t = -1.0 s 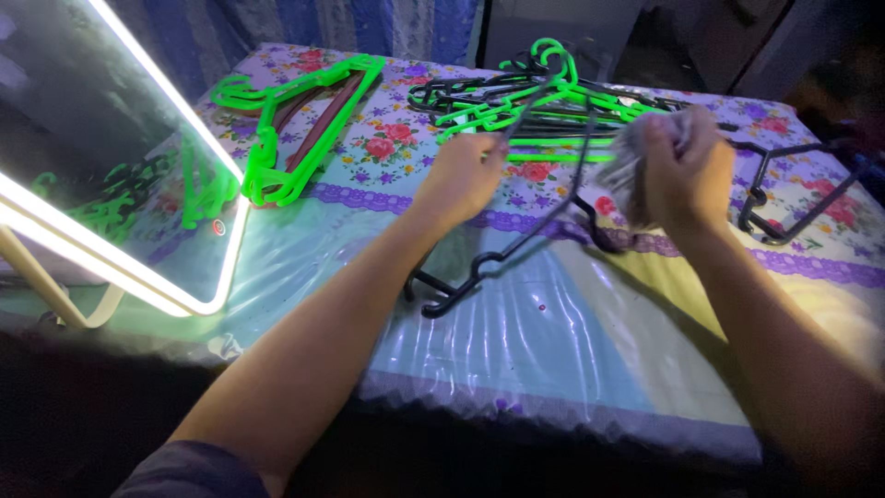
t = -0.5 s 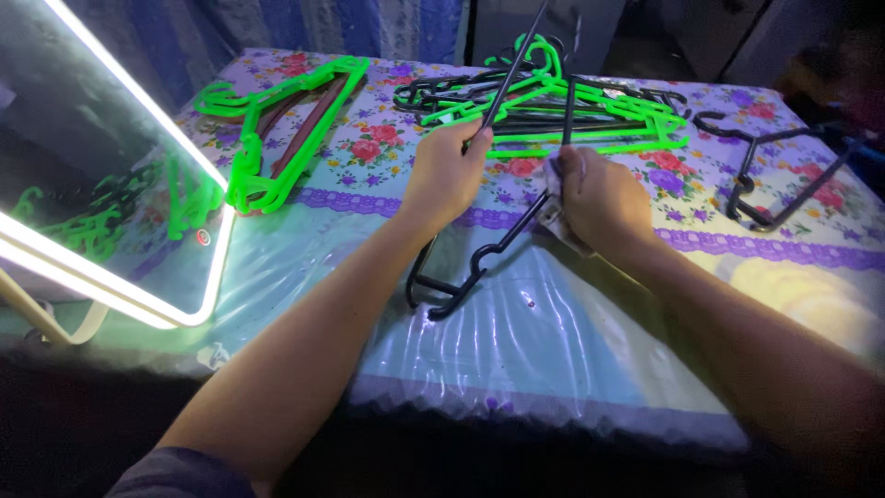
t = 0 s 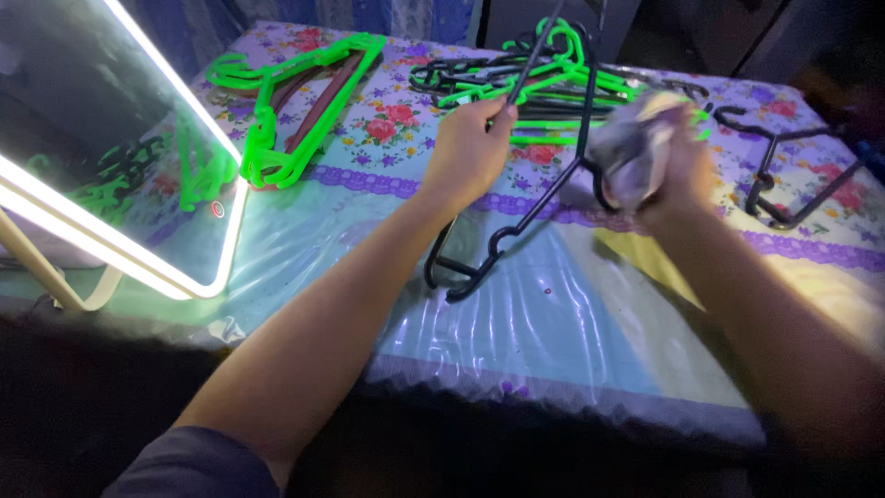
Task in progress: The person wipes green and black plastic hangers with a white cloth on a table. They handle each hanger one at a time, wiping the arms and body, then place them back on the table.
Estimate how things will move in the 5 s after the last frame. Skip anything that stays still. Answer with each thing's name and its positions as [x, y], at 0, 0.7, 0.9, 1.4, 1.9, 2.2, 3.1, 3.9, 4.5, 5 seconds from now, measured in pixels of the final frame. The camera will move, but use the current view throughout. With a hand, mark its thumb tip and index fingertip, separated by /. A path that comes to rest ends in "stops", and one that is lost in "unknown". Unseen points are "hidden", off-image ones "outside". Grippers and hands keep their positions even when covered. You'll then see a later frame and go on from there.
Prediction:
black plastic hanger: [536, 159] [525, 150] [520, 156] [521, 135] [539, 151] [492, 99] [484, 103] [483, 107] [505, 110] [485, 104]
white cloth: [636, 155] [617, 185] [626, 215] [620, 148] [662, 174] [632, 141] [549, 97] [517, 186] [523, 187] [500, 171]
left hand: [514, 108]/[512, 99] [490, 98]/[488, 98] [486, 114]/[481, 136] [484, 100]/[486, 103] [500, 109]/[509, 114] [448, 80]/[458, 103] [441, 94]/[448, 97] [445, 89]/[458, 85] [459, 91]/[476, 95] [451, 74]/[465, 82]
right hand: [692, 101]/[642, 106] [613, 129]/[621, 159] [596, 179]/[600, 203] [664, 98]/[632, 124] [697, 102]/[668, 148] [707, 115]/[629, 106] [617, 89]/[551, 79] [521, 149]/[503, 169] [536, 139]/[510, 155] [522, 118]/[496, 140]

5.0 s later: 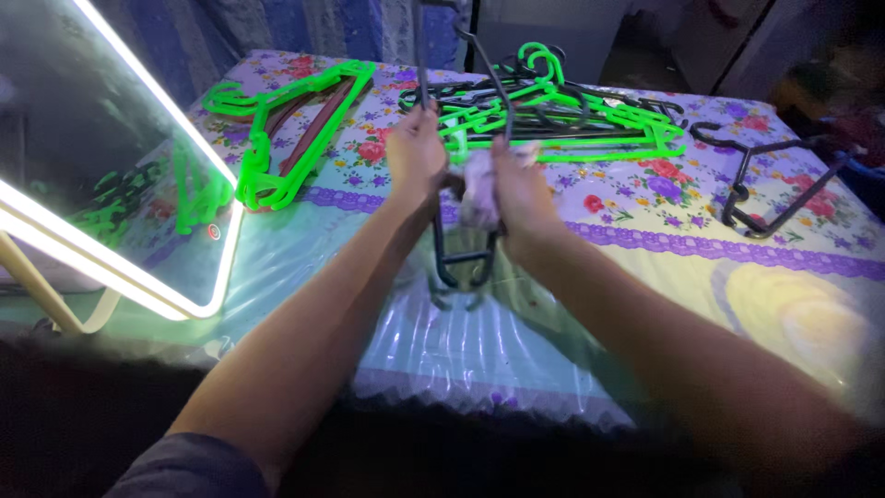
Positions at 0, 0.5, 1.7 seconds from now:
black plastic hanger: [467, 125] [428, 99] [405, 84]
white cloth: [484, 187] [464, 204] [510, 180]
left hand: [434, 97]/[448, 104] [390, 93]/[402, 94] [366, 100]/[378, 97]
right hand: [502, 137]/[479, 158] [457, 175]/[458, 185] [524, 147]/[519, 147]

